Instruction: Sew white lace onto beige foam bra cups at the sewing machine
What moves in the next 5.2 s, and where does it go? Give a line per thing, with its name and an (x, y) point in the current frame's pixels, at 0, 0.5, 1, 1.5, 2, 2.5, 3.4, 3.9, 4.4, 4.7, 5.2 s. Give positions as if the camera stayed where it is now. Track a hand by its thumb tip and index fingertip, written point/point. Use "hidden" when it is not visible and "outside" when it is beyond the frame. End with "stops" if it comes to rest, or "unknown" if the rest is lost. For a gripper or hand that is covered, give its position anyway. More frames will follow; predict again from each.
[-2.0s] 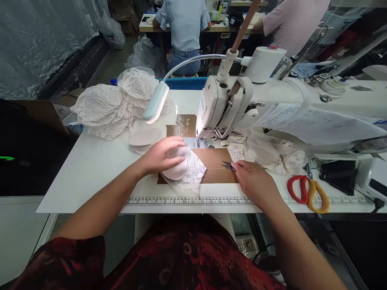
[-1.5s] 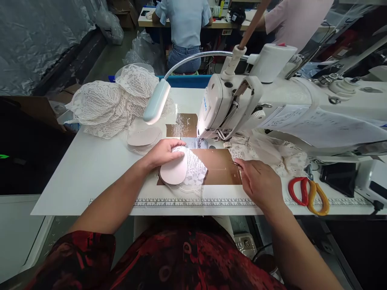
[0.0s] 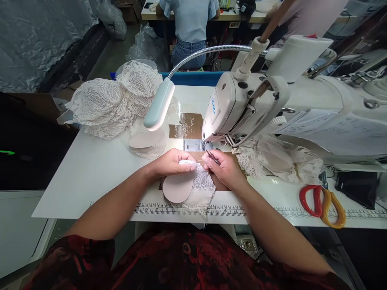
small dark metal thread snips: (213, 158) (208, 165) (203, 164) (202, 167) (209, 166) (208, 167) (203, 170) (206, 172) (212, 168) (197, 161) (200, 159)
beige foam bra cup with white lace: (186, 186) (183, 183) (185, 186) (187, 192) (192, 192) (196, 194) (195, 197) (194, 196) (219, 201) (216, 199) (216, 199)
beige foam bra cup with white lace: (147, 139) (147, 139) (147, 139) (147, 139) (147, 139) (147, 139) (147, 139) (147, 139) (161, 167) (169, 178) (173, 185)
left hand: (197, 168)/(195, 169) (195, 163)/(193, 166) (197, 167)/(195, 170) (197, 172)/(189, 177) (182, 177)/(193, 169) (186, 170)/(181, 168) (199, 173)/(195, 179) (184, 161)/(182, 160) (173, 151)/(170, 152) (173, 150)/(169, 155) (191, 166)/(185, 167)
right hand: (206, 158)/(205, 164) (204, 167)/(199, 163) (201, 167)/(198, 166) (197, 169)/(194, 168) (201, 171)/(201, 172) (198, 169)/(199, 171) (198, 172)/(196, 171) (198, 176)/(193, 165) (206, 175)/(202, 174) (187, 167)/(185, 166) (192, 163)/(190, 165)

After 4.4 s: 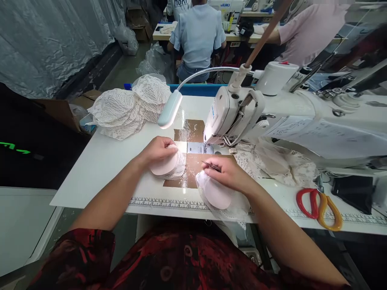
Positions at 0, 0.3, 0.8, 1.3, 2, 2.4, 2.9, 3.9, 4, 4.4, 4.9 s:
small dark metal thread snips: (212, 167) (198, 160) (202, 159) (203, 163) (199, 162) (203, 162) (198, 162) (195, 162) (194, 163) (193, 161) (197, 164)
beige foam bra cup with white lace: (167, 164) (173, 172) (178, 177) (178, 178) (179, 179) (182, 181) (177, 180) stops
left hand: (178, 151)/(175, 152) (178, 150)/(174, 155) (194, 164)/(188, 166) (193, 165)/(194, 167) (194, 166)/(189, 171) (182, 174)/(186, 171) (189, 167)/(191, 161) (192, 166)/(188, 170) (192, 167)/(187, 171) (195, 168)/(183, 172) (182, 165)/(181, 165)
right hand: (207, 173)/(203, 172) (190, 165)/(188, 165) (194, 161)/(192, 163) (198, 165)/(191, 160) (194, 163)/(193, 164) (194, 166)/(195, 168) (190, 165)/(191, 167) (193, 164)/(191, 165) (193, 166)/(191, 165) (191, 165)/(191, 163) (192, 167)/(190, 167)

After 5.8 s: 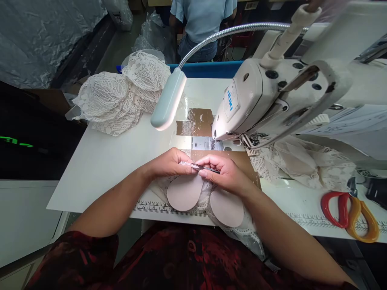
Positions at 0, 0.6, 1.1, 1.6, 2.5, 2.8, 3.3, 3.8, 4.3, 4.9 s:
small dark metal thread snips: (204, 168) (204, 169) (204, 167) (209, 162) (211, 155) (214, 155) (214, 155) (227, 158) (221, 166) (226, 162)
beige foam bra cup with white lace: (184, 192) (184, 193) (186, 193) (192, 186) (193, 181) (195, 175) (196, 175) (194, 176) (194, 176) (198, 187)
left hand: (198, 171)/(187, 175) (199, 173)/(186, 176) (195, 170)/(196, 170) (198, 166)/(193, 171) (196, 162)/(194, 169) (192, 162)/(193, 169) (194, 163)/(192, 169) (199, 168)/(200, 158) (203, 160)/(204, 148) (206, 169)/(200, 168)
right hand: (199, 171)/(194, 166) (199, 172)/(195, 168) (196, 172)/(196, 167) (201, 165)/(205, 169) (200, 164)/(207, 167) (205, 163)/(209, 164) (206, 159)/(211, 165) (216, 157)/(218, 162) (213, 166)/(212, 168) (217, 166)/(210, 159)

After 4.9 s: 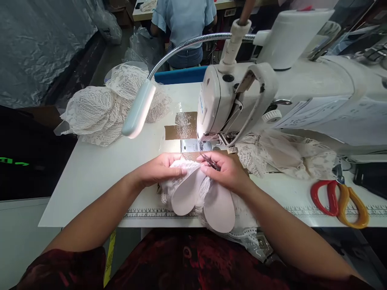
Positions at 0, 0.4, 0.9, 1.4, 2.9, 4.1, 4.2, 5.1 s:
small dark metal thread snips: (211, 162) (209, 162) (200, 167) (201, 166) (204, 167) (204, 163) stops
beige foam bra cup with white lace: (186, 189) (187, 188) (186, 190) (186, 189) (188, 191) (193, 187) (193, 187) (191, 184)
left hand: (190, 171)/(186, 171) (190, 164)/(185, 170) (190, 163)/(194, 165) (189, 163)/(192, 166) (191, 168)/(192, 170) (189, 162)/(194, 165) (188, 161)/(194, 165) (188, 161)/(187, 166)
right hand: (203, 167)/(197, 160) (202, 164)/(198, 155) (198, 170)/(193, 155) (200, 168)/(194, 154) (195, 169)/(196, 166) (201, 166)/(196, 152) (201, 165)/(196, 151) (203, 169)/(198, 160)

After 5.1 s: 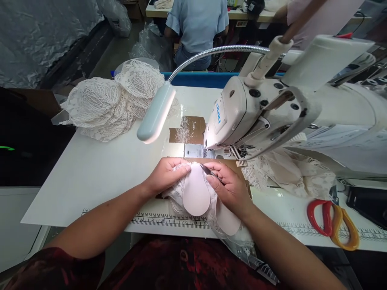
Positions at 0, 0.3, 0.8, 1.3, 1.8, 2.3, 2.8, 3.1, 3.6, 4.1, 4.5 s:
small dark metal thread snips: (210, 172) (206, 173) (208, 173) (207, 178) (207, 178) (210, 172) (199, 170) (191, 174) (221, 169) hidden hidden
beige foam bra cup with white lace: (194, 192) (194, 191) (195, 193) (195, 203) (194, 203) (188, 202) (185, 200) (183, 201) (188, 196) (194, 202) (199, 192)
left hand: (193, 168)/(191, 172) (192, 166)/(192, 171) (194, 168)/(194, 173) (194, 178)/(184, 175) (187, 173)/(186, 167) (187, 171)/(179, 177) (183, 164)/(178, 171) (179, 158)/(182, 159) (182, 175)/(177, 175) (180, 177)/(168, 181) (193, 172)/(188, 170)
right hand: (208, 178)/(204, 168) (204, 178)/(200, 168) (204, 175)/(200, 167) (197, 179)/(204, 186) (197, 180)/(205, 187) (202, 177)/(198, 167) (193, 175)/(188, 171) (182, 178)/(180, 171) (216, 172)/(213, 165) (206, 176)/(211, 179) (213, 172)/(211, 174)

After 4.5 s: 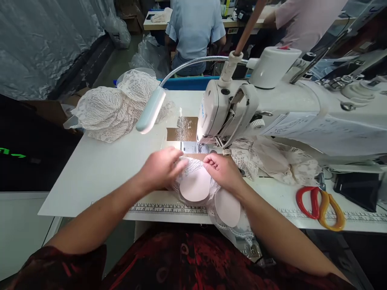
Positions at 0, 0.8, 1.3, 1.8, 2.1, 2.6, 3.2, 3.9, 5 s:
beige foam bra cup with white lace: (193, 182) (187, 170) (188, 169) (188, 167) (186, 162) (186, 161) (186, 161) (185, 158) (187, 155)
left hand: (187, 164)/(183, 163) (192, 165)/(197, 152) (194, 165)/(197, 151) (193, 164)/(197, 152) (187, 154)/(185, 145) (189, 156)/(188, 156) (188, 159)/(187, 159) (184, 156)/(182, 156) (194, 162)/(200, 155)
right hand: (206, 164)/(205, 166) (203, 166)/(199, 160) (204, 165)/(201, 160) (203, 164)/(202, 159) (203, 165)/(202, 166) (195, 176)/(194, 172) (209, 166)/(200, 164) (207, 164)/(199, 161) (208, 161)/(200, 154)

